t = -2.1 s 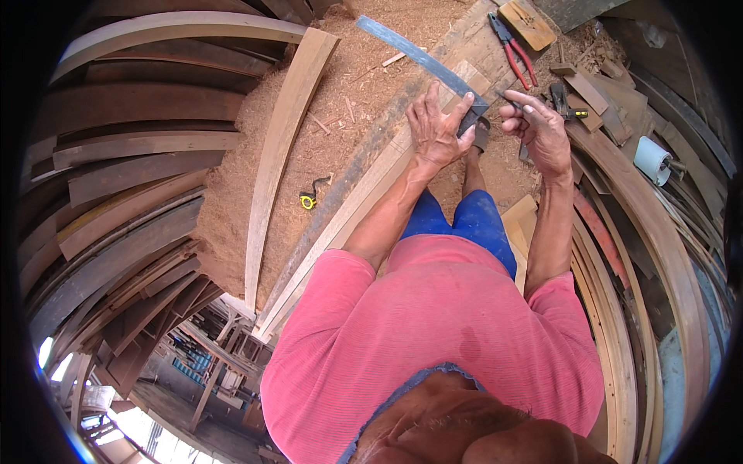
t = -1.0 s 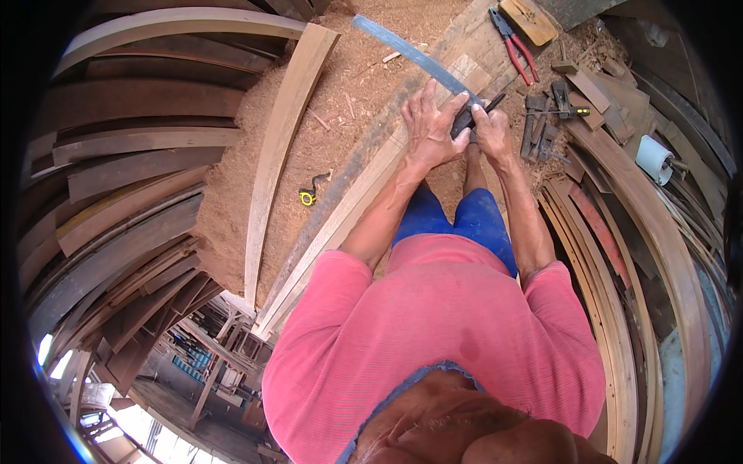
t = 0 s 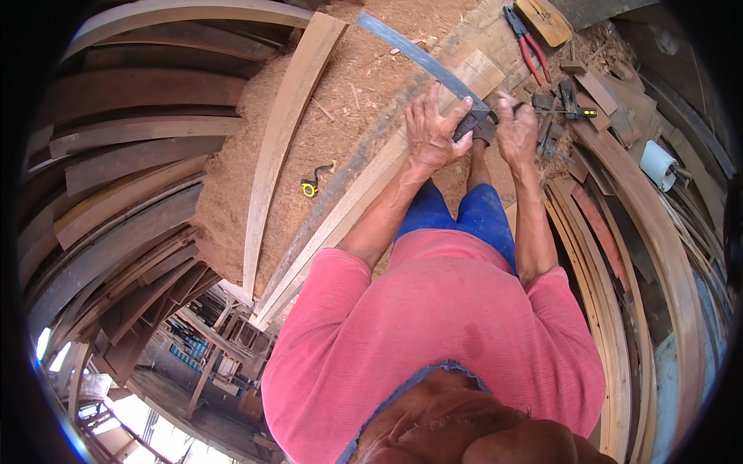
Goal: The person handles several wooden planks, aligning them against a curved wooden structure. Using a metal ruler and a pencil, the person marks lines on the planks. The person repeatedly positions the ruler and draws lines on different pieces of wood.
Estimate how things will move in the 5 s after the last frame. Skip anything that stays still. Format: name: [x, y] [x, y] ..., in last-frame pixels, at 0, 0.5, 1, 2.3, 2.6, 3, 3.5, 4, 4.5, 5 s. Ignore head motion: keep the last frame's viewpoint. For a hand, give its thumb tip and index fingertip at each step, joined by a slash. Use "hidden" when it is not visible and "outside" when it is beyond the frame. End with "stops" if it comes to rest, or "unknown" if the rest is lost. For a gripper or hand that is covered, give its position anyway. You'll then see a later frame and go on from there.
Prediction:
metal try square with black handle: [437, 67] [435, 66] [436, 66] [409, 127] [394, 119] [401, 118] stops
black pencil: [514, 106] [497, 95] [512, 100] [457, 150] [447, 146] [446, 149] [449, 149] [449, 148] [445, 150] [443, 142]
left hand: [465, 136]/[471, 103] [466, 136]/[472, 103] [466, 136]/[471, 103] [407, 150]/[389, 131] [434, 181]/[416, 144] [426, 176]/[426, 149] stops
right hand: [500, 101]/[494, 100] [484, 92]/[482, 85] [499, 95]/[496, 90] [445, 159]/[443, 162] [435, 151]/[430, 152] [429, 157]/[427, 152] [430, 156]/[430, 151] [430, 156]/[430, 151] [428, 155]/[427, 153] [433, 145]/[434, 130]

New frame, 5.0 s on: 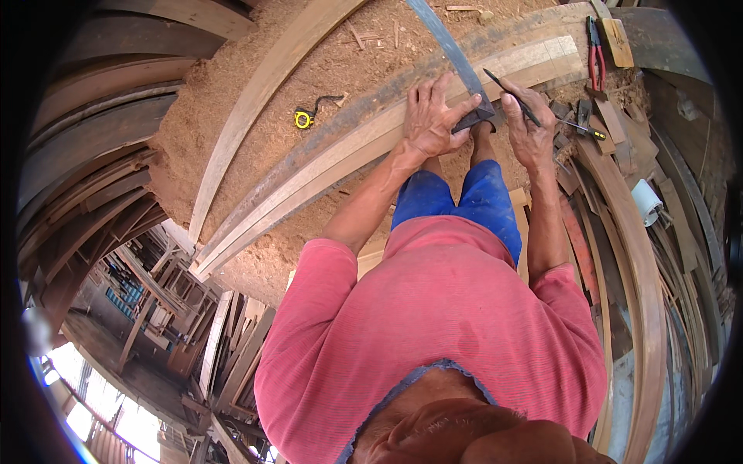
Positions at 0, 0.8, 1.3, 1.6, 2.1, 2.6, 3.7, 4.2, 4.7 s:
black pencil: [513, 97] [509, 96] [518, 111] [521, 119] [494, 109] [495, 108] [496, 108] [500, 90] [509, 111]
right hand: [505, 96]/[505, 83] [505, 93]/[503, 86] [506, 105]/[502, 95] [509, 113]/[505, 105] [478, 109]/[468, 114] [478, 109]/[468, 116] [481, 109]/[469, 114] [493, 87]/[491, 76] [501, 109]/[498, 99]

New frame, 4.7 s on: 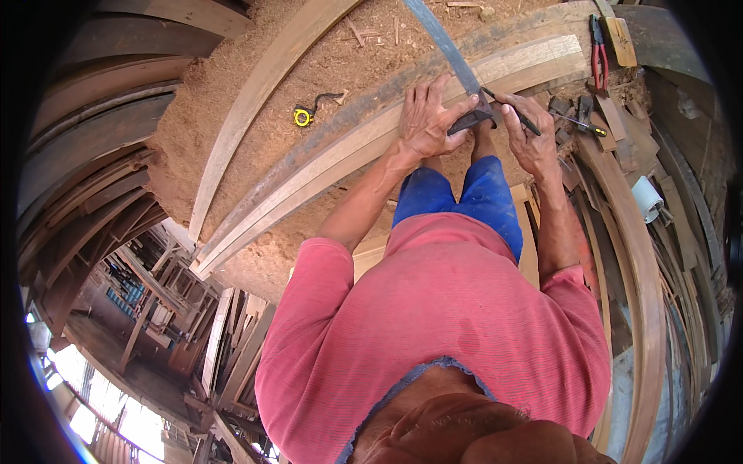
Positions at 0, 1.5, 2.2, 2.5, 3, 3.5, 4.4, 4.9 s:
metal try square with black handle: hidden [455, 59] [523, 78] [539, 87] [450, 110] [400, 143] [257, 169] [260, 170]
black pencil: [512, 110] [516, 118] [527, 141] [542, 156] [492, 167] [438, 195] [263, 171] [269, 179]
long pale wooden plank: [325, 166] [325, 166] [325, 166] [325, 166] [325, 166] [325, 166] [289, 200] [294, 193]
long pale wooden plank: [320, 157] [320, 157] [320, 157] [320, 157] [320, 157] [302, 147] [265, 208] [271, 200]
right hand: [505, 108]/[501, 98] [504, 113]/[499, 103] [532, 121]/[523, 122] [542, 139]/[534, 140] [479, 156]/[476, 153] [428, 186]/[424, 180] [260, 181]/[266, 166] [265, 192]/[273, 170]

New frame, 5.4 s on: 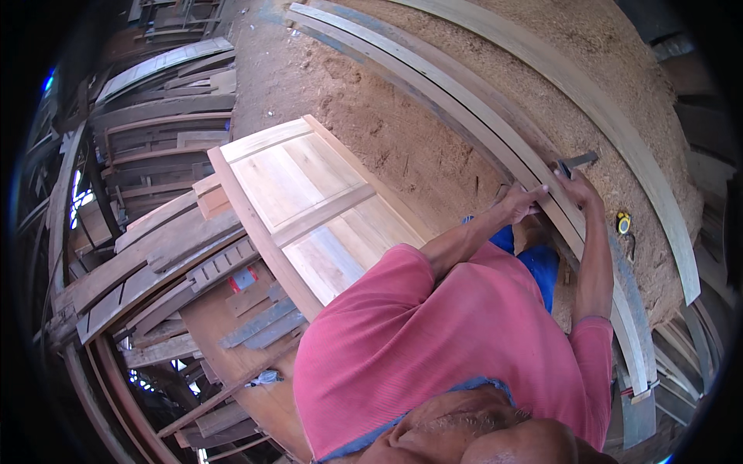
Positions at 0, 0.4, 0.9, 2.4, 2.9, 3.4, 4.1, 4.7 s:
metal try square with black handle: [577, 161] [575, 160] [577, 160] [593, 135] [521, 111] [528, 120] [529, 118] [535, 119]
black pencil: [563, 171] [564, 172] [566, 171] [579, 163] [524, 133] [533, 135] [539, 144] [542, 139]
long pale wooden plank: [549, 205] [551, 213] [554, 211] [539, 189] [517, 169] [514, 171] [523, 168] [545, 197]
long pale wooden plank: [561, 197] [563, 203] [565, 202] [549, 179] [530, 156] [535, 158] [539, 162] [559, 190]
left hand: [545, 187]/[543, 177] [545, 192]/[538, 179] [546, 188]/[539, 178] [483, 124]/[475, 130] [469, 110]/[466, 105] [470, 119]/[472, 114] [479, 115]/[476, 111] [515, 154]/[510, 148]
right hand: [554, 171]/[563, 168] [554, 174]/[562, 170] [555, 172]/[565, 170] [565, 159]/[582, 162] [510, 147]/[524, 131] [518, 150]/[529, 136] [521, 146]/[523, 145] [525, 136]/[533, 147]

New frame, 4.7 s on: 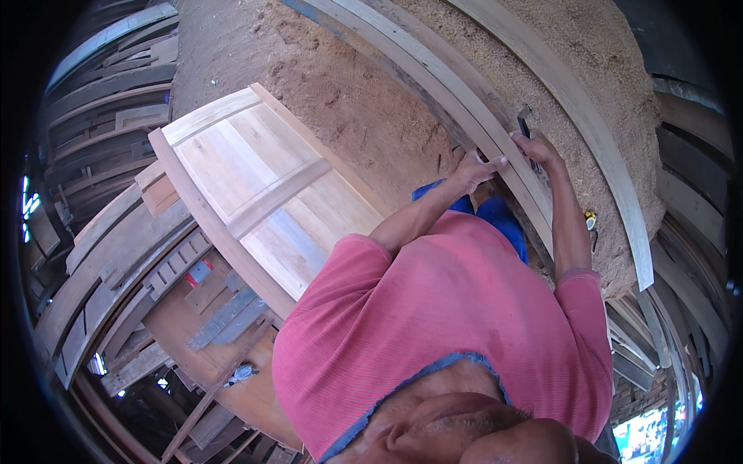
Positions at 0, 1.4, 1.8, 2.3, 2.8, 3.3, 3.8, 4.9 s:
metal try square with black handle: [522, 118] [566, 319] [558, 340] [553, 350] [546, 377] [555, 345] [573, 330] [552, 377]
black pencil: [527, 139] [563, 319] [553, 331] [539, 337] [533, 359] [550, 342] [573, 323] [531, 373]
long pale wooden plank: [522, 195] [546, 222] stops
long pale wooden plank: [534, 187] [558, 225] stops
left hand: [503, 156]/[493, 144] [500, 178]/[537, 166] [500, 171]/[536, 159] [500, 170]/[535, 155] [543, 245]/[577, 247] [566, 287]/[587, 299] [565, 284]/[583, 299] [560, 279]/[589, 257]
right hand: [510, 135]/[515, 144] [576, 314]/[572, 306] [564, 339]/[563, 330] [551, 347]/[551, 337] [542, 371]/[543, 359] [563, 342]/[558, 332] [584, 322]/[575, 317] [539, 379]/[536, 369]

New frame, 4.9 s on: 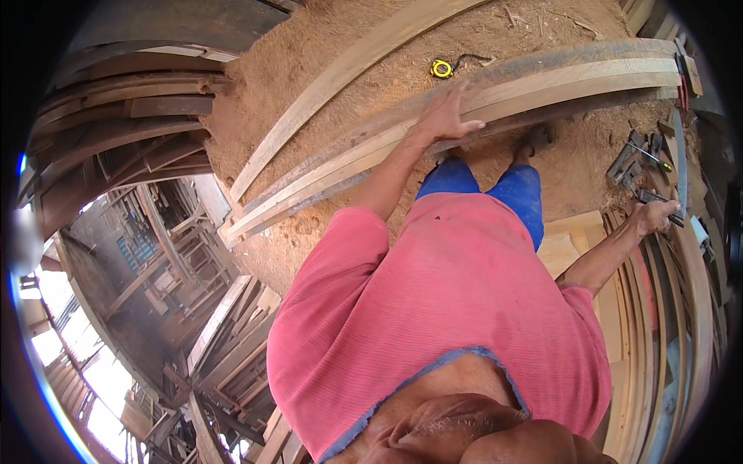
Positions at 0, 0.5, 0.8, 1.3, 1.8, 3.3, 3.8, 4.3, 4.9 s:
metal try square with black handle: [681, 174] [461, 116] [408, 132] [404, 108] [410, 107] [412, 107] [412, 107] [407, 104] [406, 103]
black pencil: [659, 208] [496, 159] [445, 171] [427, 167] [440, 159] [442, 157] [449, 154] [432, 141] [426, 141]
left hand: [480, 128]/[463, 81] [395, 160]/[383, 124] [402, 165]/[384, 124] [408, 167]/[415, 136] [413, 166]/[422, 144] stops
right hand: [671, 200]/[662, 196] [489, 148]/[486, 149] [430, 169]/[429, 169] [414, 154]/[414, 157] [422, 152]/[425, 151] [423, 152]/[426, 151] [434, 151]/[436, 150] [426, 140]/[430, 131] [419, 142]/[421, 134]

